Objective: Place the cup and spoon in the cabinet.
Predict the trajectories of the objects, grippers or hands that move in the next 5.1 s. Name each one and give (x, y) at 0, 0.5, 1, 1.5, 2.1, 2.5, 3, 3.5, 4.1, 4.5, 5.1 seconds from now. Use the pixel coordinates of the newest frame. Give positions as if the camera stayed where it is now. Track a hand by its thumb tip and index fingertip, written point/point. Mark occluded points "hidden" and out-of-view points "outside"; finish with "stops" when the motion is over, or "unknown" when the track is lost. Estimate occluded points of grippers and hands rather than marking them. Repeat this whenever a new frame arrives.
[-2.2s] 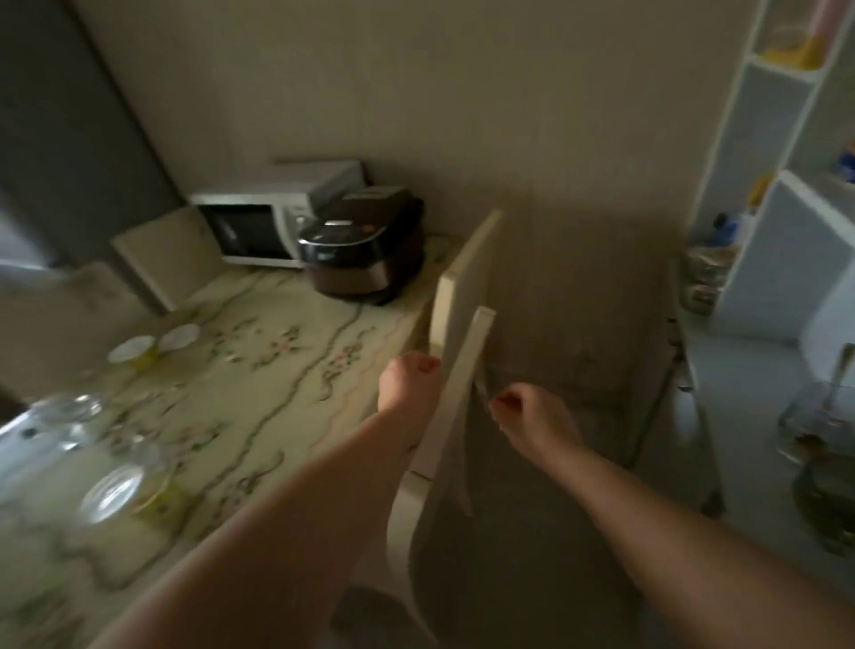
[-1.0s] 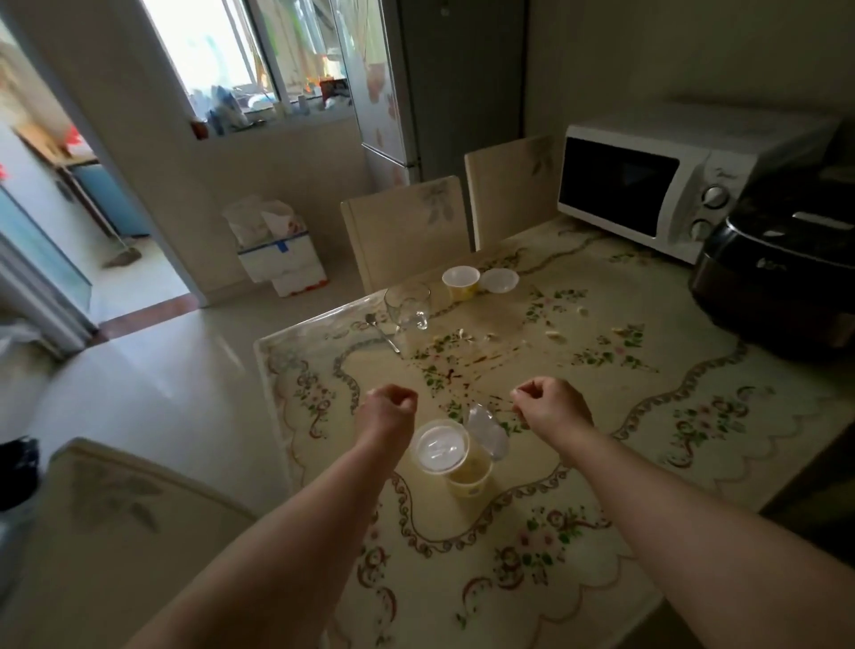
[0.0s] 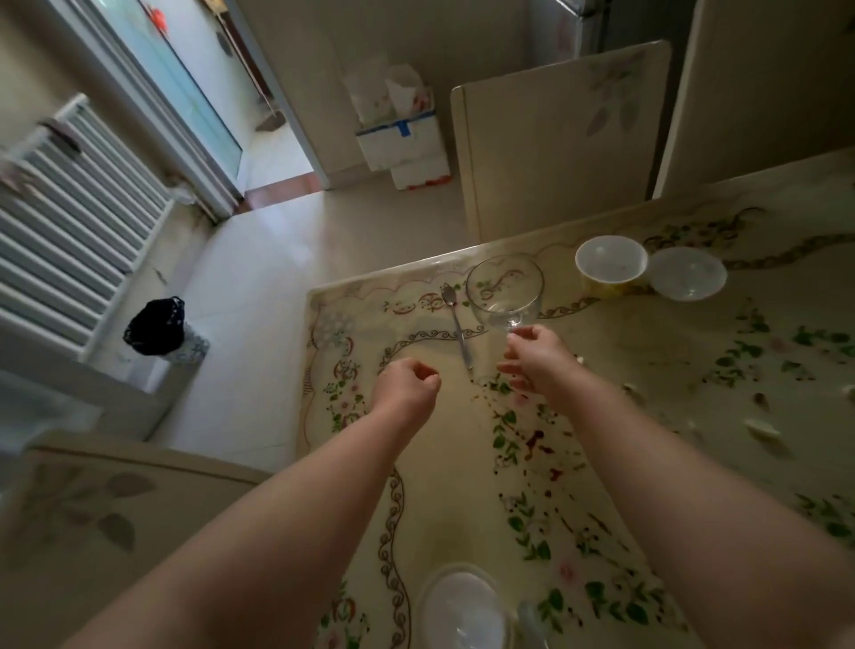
clear glass cup with handle: (505, 293) (505, 285) (507, 292) (519, 303) (515, 362) (541, 506) outside hidden hidden hidden hidden
long metal spoon: (457, 322) (457, 322) (468, 330) (463, 313) (438, 348) (437, 537) outside hidden hidden hidden hidden
left hand: (438, 372)/(436, 373) (467, 354)/(458, 360) (468, 352)/(453, 359) (454, 350)/(456, 348) (388, 397)/(397, 392) (364, 491)/(374, 501) outside unknown
right hand: (507, 338)/(509, 333) (520, 306)/(512, 319) (530, 316)/(519, 331) (539, 331)/(532, 338) (542, 412)/(538, 407) (569, 618)/(566, 577) outside unknown

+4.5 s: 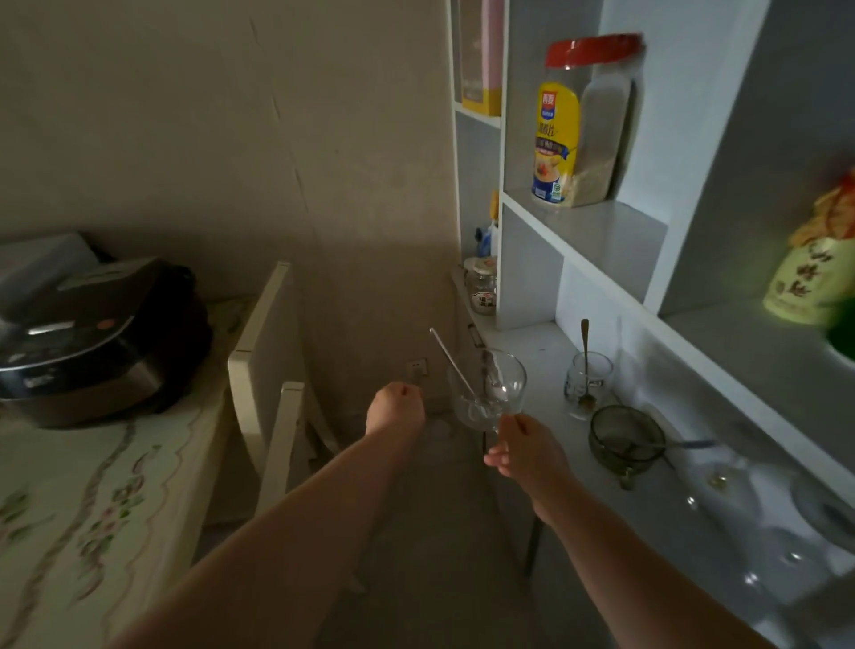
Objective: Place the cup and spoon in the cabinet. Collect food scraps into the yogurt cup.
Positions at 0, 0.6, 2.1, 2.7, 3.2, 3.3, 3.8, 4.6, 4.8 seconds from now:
clear glass cup with handle: (486, 388) (510, 347) (549, 348) stops
long metal spoon: (457, 371) (495, 332) (544, 324) stops
left hand: (412, 390)/(424, 398) (460, 337)/(465, 347) (420, 323)/(431, 324) (93, 552)/(107, 543) outside unknown
right hand: (505, 415)/(493, 431) (519, 365)/(508, 375) (470, 344)/(460, 342) (164, 499)/(152, 504) outside unknown

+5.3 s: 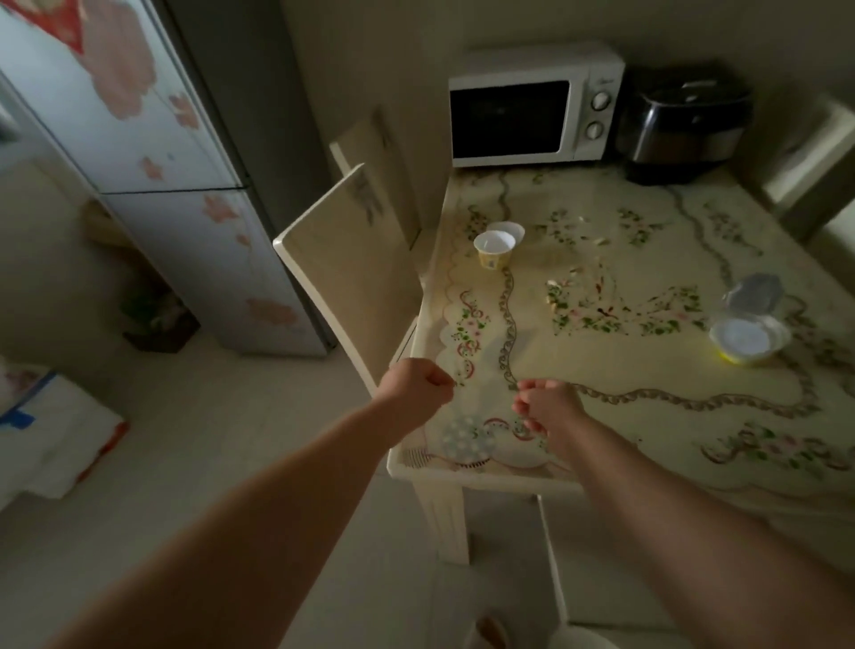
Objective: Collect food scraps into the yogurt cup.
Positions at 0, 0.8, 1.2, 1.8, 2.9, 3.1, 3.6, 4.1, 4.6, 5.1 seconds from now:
small orange food scrap: hidden (548, 295) (548, 295) (548, 295) (552, 296) (553, 296) (549, 280) (545, 264) (532, 254) (538, 262)
left hand: (451, 388)/(455, 387) (489, 290)/(490, 298) (494, 268)/(493, 276) (547, 252)/(542, 259) (559, 260)/(560, 265) (559, 276)/(559, 277) (553, 281)/(556, 283) (525, 228)/(524, 228) (496, 214)/(493, 217) (498, 221)/(496, 224)
right hand: (530, 397)/(517, 388) (535, 347)/(542, 345) (528, 362)/(532, 362) (532, 323)/(536, 336) (553, 284)/(557, 287) (560, 284)/(562, 287) (564, 293)/(566, 294) (545, 255)/(546, 260) (532, 246)/(533, 250) (537, 254)/(538, 258)

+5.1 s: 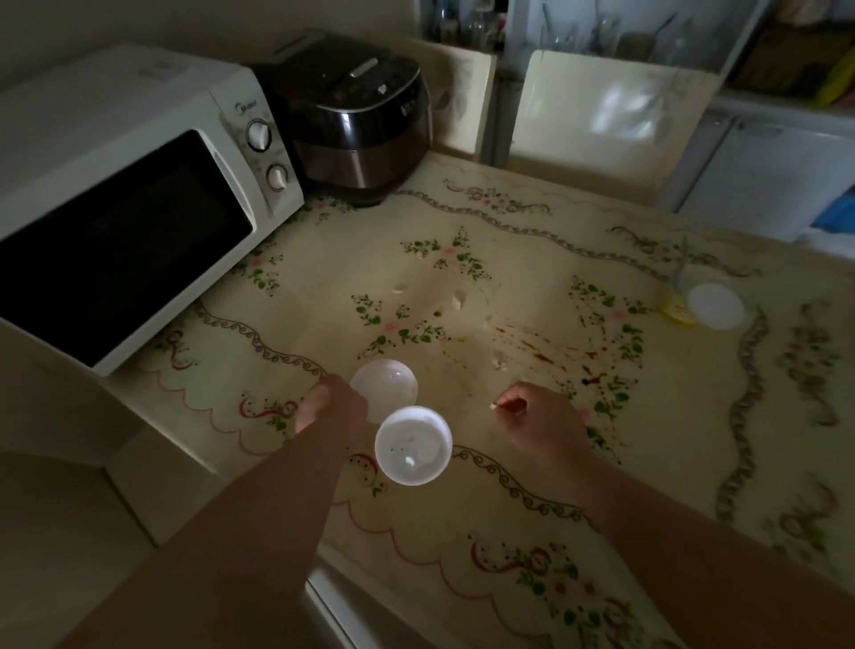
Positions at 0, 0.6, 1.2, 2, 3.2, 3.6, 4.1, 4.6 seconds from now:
round translucent plastic lid: (383, 389) (600, 410) (666, 496) (641, 507) (646, 499) (627, 480) (611, 466) (606, 475)
small orange food scrap: (493, 405) (638, 419) (659, 491) (635, 506) (640, 499) (622, 481) (606, 467) (602, 475)
pale and brown food scrap: (521, 385) (521, 385) (521, 385) (521, 385) (521, 385) (539, 398) (564, 415) (593, 435)
left hand: (346, 398)/(337, 401) (552, 387)/(545, 386) (614, 473)/(604, 474) (565, 424)/(568, 413) (568, 426)/(564, 426) (520, 378)/(517, 372) (512, 382)/(507, 380) (595, 443)/(590, 439)
right hand: (495, 403)/(494, 403) (649, 422)/(643, 417) (745, 477)/(728, 463) (673, 506)/(669, 508) (682, 502)/(681, 503) (658, 481)/(667, 490) (641, 468)/(652, 478) (634, 478)/(646, 488)

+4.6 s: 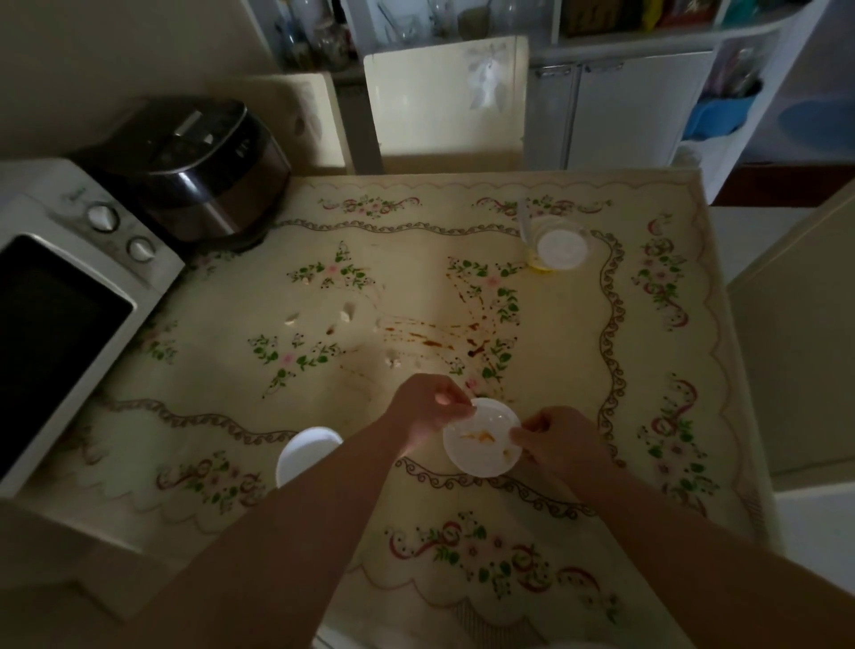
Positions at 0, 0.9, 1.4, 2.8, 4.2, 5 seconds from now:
round translucent plastic lid: (482, 436) (473, 419) (473, 423) (451, 396) (389, 365) (387, 371)
small orange food scrap: (486, 436) (478, 419) (478, 423) hidden hidden hidden
pale and brown food scrap: (473, 403) (463, 402) (464, 405) (441, 380) (381, 350) (378, 356)
crumbly white food scrap: (393, 361) hidden hidden (445, 401) (390, 377) (386, 384)
left hand: (472, 410)/(467, 407) (383, 358)/(386, 349) (388, 359)/(389, 356) (411, 356)/(413, 359) (286, 324)/(281, 312) (261, 322)/(262, 322)
right hand: (512, 430)/(521, 436) (500, 410)/(510, 414) (502, 413)/(510, 419) (479, 389)/(485, 396) (414, 353)/(422, 357) (411, 361)/(418, 362)

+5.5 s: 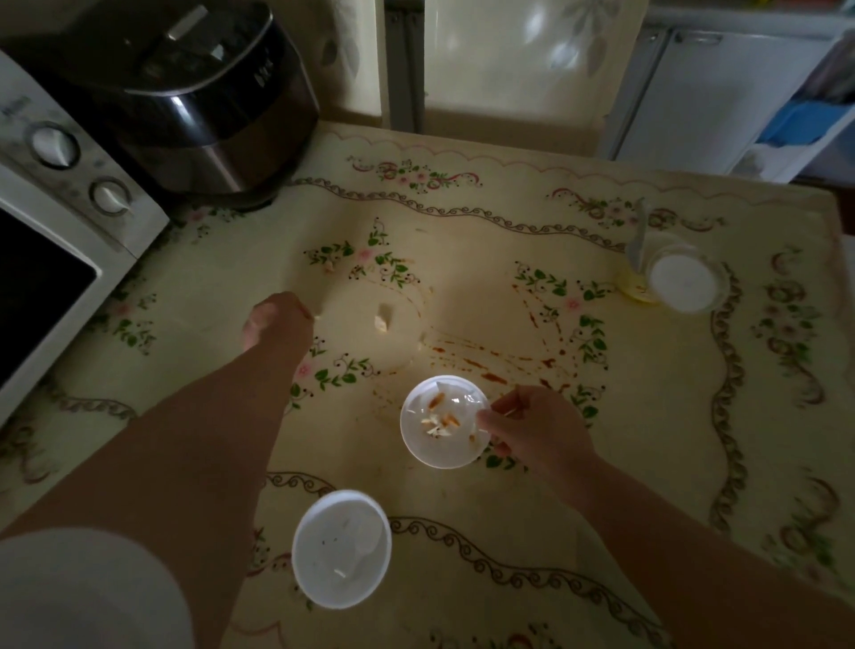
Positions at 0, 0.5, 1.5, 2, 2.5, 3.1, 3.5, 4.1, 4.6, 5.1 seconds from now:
round translucent plastic lid: (445, 422) (453, 422) (506, 468) (503, 448) (477, 420) (440, 363) (447, 365) (521, 449) (637, 582) outside
pale and brown food scrap: (437, 399) (445, 399) (498, 442) (496, 422) (470, 396) (433, 341) (441, 343) (514, 423) hidden hidden
left hand: (300, 318)/(299, 316) (304, 322)/(292, 318) (476, 410)/(473, 406) (368, 332)/(360, 307) (374, 316)/(371, 307) (320, 258)/(321, 254) (327, 266)/(320, 260) (447, 365)/(449, 363) (630, 551)/(627, 534) (559, 570)/(556, 573)
right hand: (478, 410)/(489, 414) (488, 413)/(498, 419) (542, 464)/(552, 475) (542, 446)/(553, 453) (512, 415)/(522, 422) (472, 355)/(481, 364) (479, 361)/(489, 367) (558, 451)/(566, 462) (678, 576)/(690, 596) outside

